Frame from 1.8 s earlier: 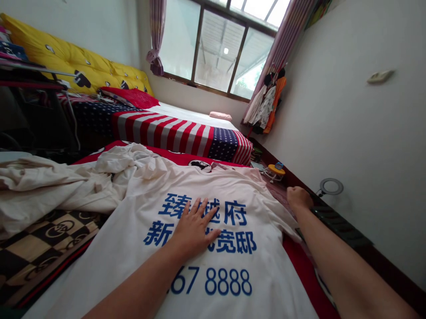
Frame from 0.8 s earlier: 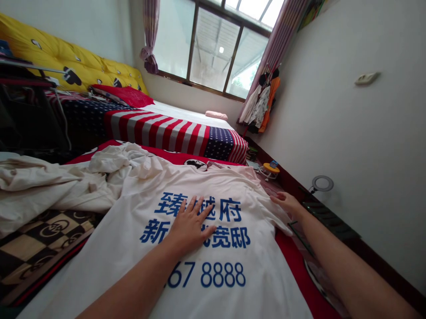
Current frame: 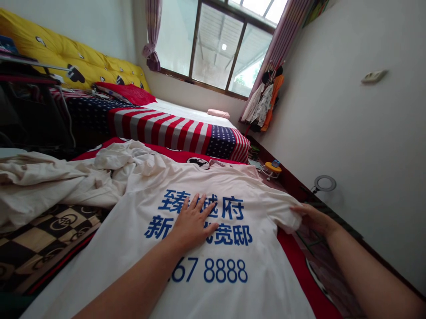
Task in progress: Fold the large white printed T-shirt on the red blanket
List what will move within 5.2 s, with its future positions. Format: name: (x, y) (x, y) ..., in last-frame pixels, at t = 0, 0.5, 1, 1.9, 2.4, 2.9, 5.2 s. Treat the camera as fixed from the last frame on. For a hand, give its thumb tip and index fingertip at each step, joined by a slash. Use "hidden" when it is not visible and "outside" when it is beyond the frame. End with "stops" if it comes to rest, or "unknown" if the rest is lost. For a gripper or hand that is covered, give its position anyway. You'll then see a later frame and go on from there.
right hand: (287, 209)/(283, 206) (251, 180)/(250, 177) unknown

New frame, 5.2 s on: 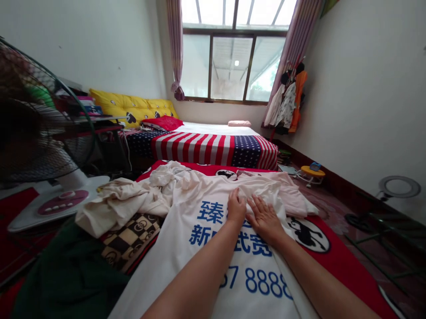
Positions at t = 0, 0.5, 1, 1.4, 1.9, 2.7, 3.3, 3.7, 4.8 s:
large white T-shirt with blue print: (232, 260) (229, 254) (227, 251) (232, 256) (229, 258) (240, 261) (241, 258) (240, 260) (244, 261)
left hand: (243, 198)/(239, 186) (181, 187)/(181, 180) unknown

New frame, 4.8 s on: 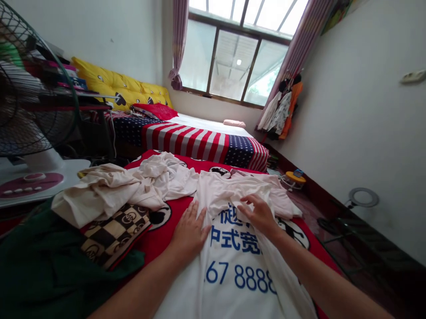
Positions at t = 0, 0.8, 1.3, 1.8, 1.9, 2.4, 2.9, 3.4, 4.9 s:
large white T-shirt with blue print: (233, 259) (225, 255) (226, 257) (227, 259) (227, 258) (229, 260) (229, 258) (230, 255) (229, 260)
left hand: (209, 225)/(206, 209) (217, 195)/(220, 195) (230, 204)/(220, 187) (232, 206)/(222, 187) (233, 206)/(222, 187) (233, 205)/(218, 186) (232, 205)/(217, 186) (238, 200)/(232, 204) (237, 194)/(236, 195)
right hand: (240, 204)/(240, 201) (227, 211)/(225, 212) (230, 215)/(230, 220) (242, 187)/(244, 188) (244, 186)/(246, 188) (230, 187)/(232, 188) (236, 183)/(237, 180) (250, 220)/(248, 215) (271, 200)/(272, 202)

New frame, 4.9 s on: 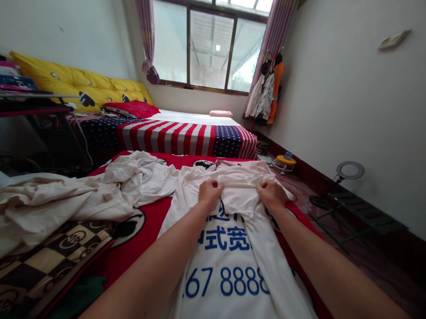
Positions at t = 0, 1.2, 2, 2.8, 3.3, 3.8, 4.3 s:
left hand: (223, 186)/(222, 187) (190, 174)/(191, 174) (211, 208)/(207, 210) (230, 225)/(229, 208) (229, 222)/(228, 212) (230, 222)/(228, 213) (227, 219)/(223, 217)
right hand: (260, 187)/(261, 189) (218, 179)/(217, 178) (231, 198)/(228, 201) (224, 180)/(224, 173) (221, 180)/(218, 179) (251, 180)/(249, 179) (225, 193)/(223, 182)

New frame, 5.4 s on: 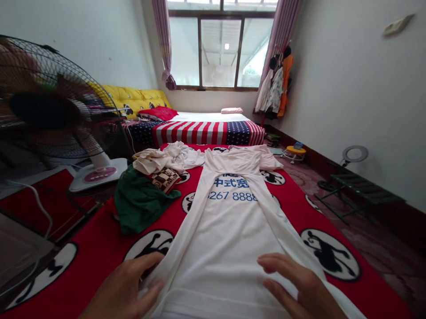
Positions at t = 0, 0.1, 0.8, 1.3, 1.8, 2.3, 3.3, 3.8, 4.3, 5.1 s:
large white T-shirt with blue print: (228, 213) (230, 215) (235, 214) (237, 213) (234, 212) (234, 208) (231, 197) stops
left hand: (162, 278)/(168, 263) (172, 288)/(179, 267) (222, 291)/(232, 286) (239, 268)/(244, 263) (220, 204)/(217, 202) (221, 191)/(222, 193) (209, 183)/(213, 179) (203, 179)/(206, 179) stops
right hand: (271, 279)/(260, 263) (270, 286)/(260, 270) (327, 303)/(316, 275) (320, 295)/(322, 301) (261, 281)/(264, 276) (250, 223)/(248, 217) (240, 177)/(238, 179) (218, 155)/(220, 156) (221, 152)/(222, 152) (224, 153)/(224, 153)

